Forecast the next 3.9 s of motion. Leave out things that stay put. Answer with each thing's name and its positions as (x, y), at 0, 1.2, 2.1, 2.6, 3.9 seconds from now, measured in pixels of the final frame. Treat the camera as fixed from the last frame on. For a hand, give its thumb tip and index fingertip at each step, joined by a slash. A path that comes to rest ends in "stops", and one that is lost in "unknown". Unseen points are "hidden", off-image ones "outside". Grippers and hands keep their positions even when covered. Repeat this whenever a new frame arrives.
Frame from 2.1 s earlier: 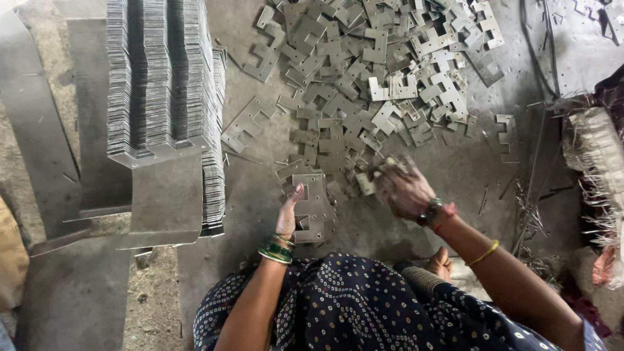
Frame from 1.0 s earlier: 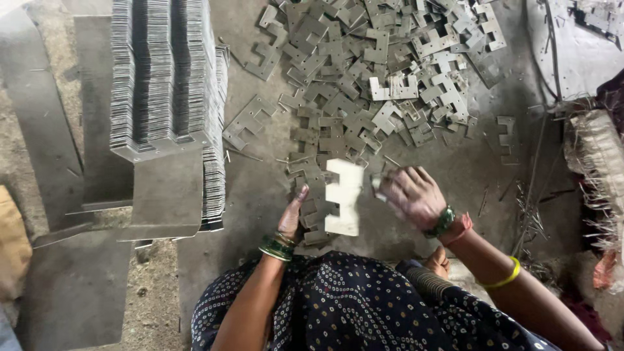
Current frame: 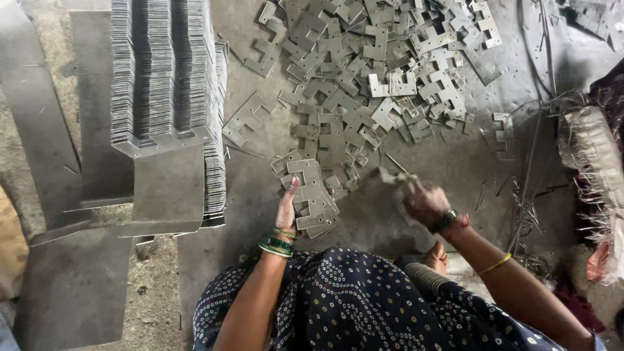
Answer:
bunch of E-shaped metal plates: (311, 195) (292, 196) (300, 197) (311, 183) (351, 195)
left hand: (292, 180)/(303, 175) (275, 183)/(288, 179) (283, 186)/(300, 189) (318, 203)/(309, 191) (318, 185)/(316, 167)
right hand: (403, 197)/(402, 178) (357, 205)/(353, 186) (415, 168)/(418, 158) (362, 203)/(377, 165) (364, 212)/(373, 169)

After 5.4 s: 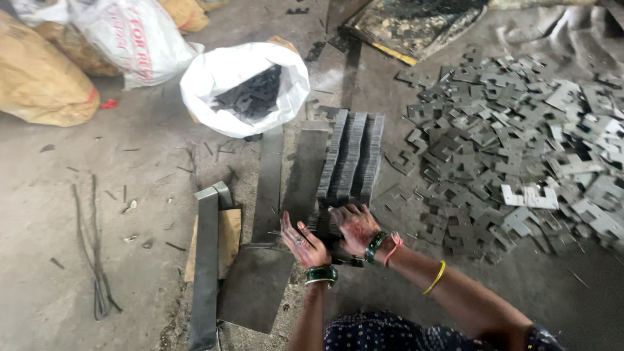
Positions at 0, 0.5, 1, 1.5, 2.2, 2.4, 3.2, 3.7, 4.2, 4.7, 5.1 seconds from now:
bunch of E-shaped metal plates: (333, 224) (333, 212) (335, 209) hidden hidden hidden hidden hidden hidden hidden hidden
long bent wire rake: hidden hidden hidden outside outside (571, 176) (495, 202) (471, 208) (465, 235) (547, 280) (514, 194)
left hand: (299, 222)/(285, 212) (305, 220)/(286, 208) (315, 214)/(303, 202) (312, 211)/(296, 201) (306, 222)/(300, 214) (302, 225)/(299, 216) stops
right hand: (340, 247)/(333, 212) (336, 229)/(356, 181) (395, 251)/(407, 217) outside outside (561, 211)/(568, 195) (513, 255)/(518, 232) (531, 267)/(531, 265) (521, 286)/(522, 279) outside/(623, 310) (555, 244)/(558, 229)

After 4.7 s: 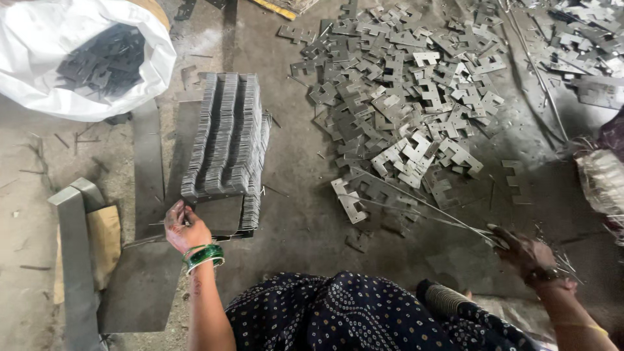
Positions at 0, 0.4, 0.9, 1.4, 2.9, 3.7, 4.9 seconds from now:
long bent wire rake: (434, 213) (400, 138) (425, 182) (473, 181) (491, 186) stops
bunch of E-shaped metal plates: hidden hidden hidden hidden (338, 215) (331, 244) (348, 218)
left hand: (187, 209)/(182, 202) (186, 212)/(181, 205) (189, 208)/(183, 202) (293, 188)/(287, 182) (337, 217)/(339, 206) (326, 231)/(334, 236) (329, 196)/(347, 199)
right hand: (494, 249)/(490, 225) (436, 179)/(439, 165) (462, 245)/(465, 227) (486, 233)/(498, 222) (385, 181)/(399, 192) (365, 187)/(365, 177) (400, 222)/(410, 208)

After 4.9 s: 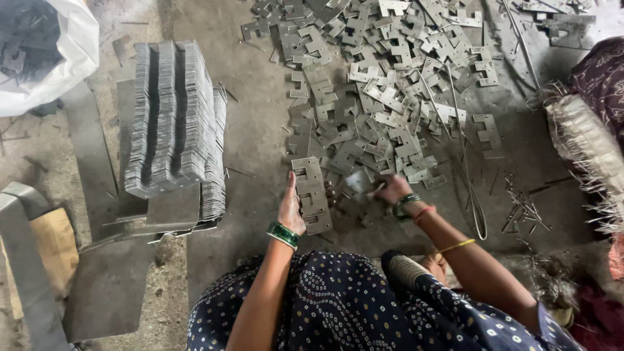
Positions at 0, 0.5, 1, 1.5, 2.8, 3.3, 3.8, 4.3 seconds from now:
bunch of E-shaped metal plates: (311, 195) (306, 181) (310, 185) (313, 193) (326, 192) (336, 190) (337, 181) (327, 191)
left hand: (288, 175)/(309, 174) (276, 158)/(308, 158) (274, 167)/(302, 166) (280, 166)/(318, 169) (302, 170)/(325, 169) (308, 160)/(315, 162) (315, 157)/(317, 159) (292, 166)/(310, 170)
right hand: (366, 192)/(376, 176) (352, 214)/(346, 201) (358, 184)/(350, 163) (365, 174)/(368, 161) (407, 158)/(426, 141) (402, 168)/(427, 148) (404, 142)/(415, 135) (404, 187)/(409, 172)

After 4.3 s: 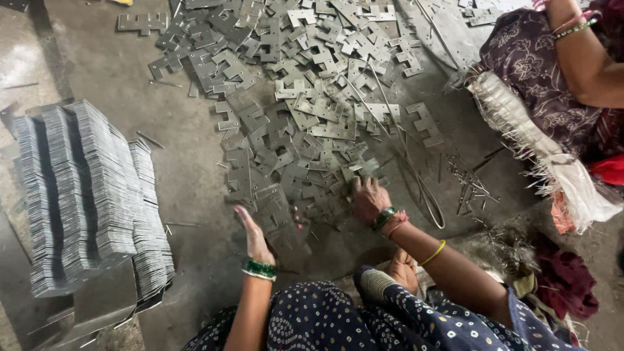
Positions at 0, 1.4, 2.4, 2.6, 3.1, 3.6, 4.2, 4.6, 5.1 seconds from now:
bunch of E-shaped metal plates: (279, 224) (280, 222) (286, 226) (285, 234) (289, 226) (295, 229) (286, 235) (296, 231) (275, 241)
left hand: (232, 211)/(257, 204) (256, 213)/(271, 202) (242, 223)/(250, 215) (239, 224)/(252, 208) (272, 210)/(292, 208) (277, 214)/(294, 211) (269, 223)/(287, 219) (268, 217)/(283, 213) (255, 231)/(272, 225)
right hand: (357, 200)/(359, 182) (300, 240)/(302, 211) (321, 211)/(321, 191) (353, 173)/(360, 159) (375, 178)/(374, 168) (363, 166)/(362, 147) (362, 164)/(375, 154) (341, 193)/(341, 179) (325, 130)/(327, 113)

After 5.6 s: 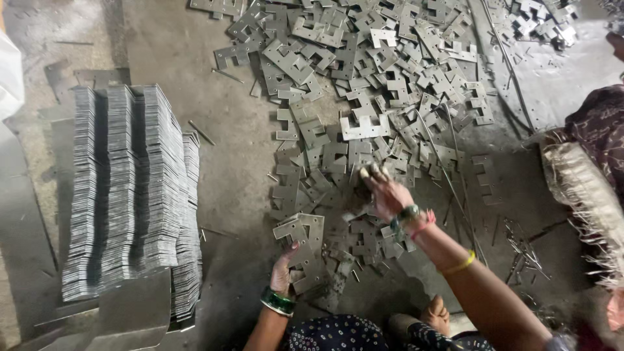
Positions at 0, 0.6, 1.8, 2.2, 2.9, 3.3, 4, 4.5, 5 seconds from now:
bunch of E-shaped metal plates: (304, 252) (301, 258) (267, 252) (266, 250) (278, 255) (288, 253) (293, 252) (295, 252) (305, 253)
left hand: (292, 248)/(302, 245) (275, 246)/(285, 235) (248, 245)/(271, 237) (252, 248)/(271, 240) (260, 249)/(287, 239) (261, 240)/(288, 239) (276, 243)/(293, 235) (284, 243)/(293, 234) (292, 248)/(302, 241)
right hand: (379, 190)/(365, 172) (337, 208)/(318, 190) (340, 233)/(315, 214) (350, 218)/(333, 207) (318, 228)/(306, 219) (323, 224)/(318, 196) (339, 239)/(326, 219) (354, 246)/(348, 233) (363, 218)/(370, 194)

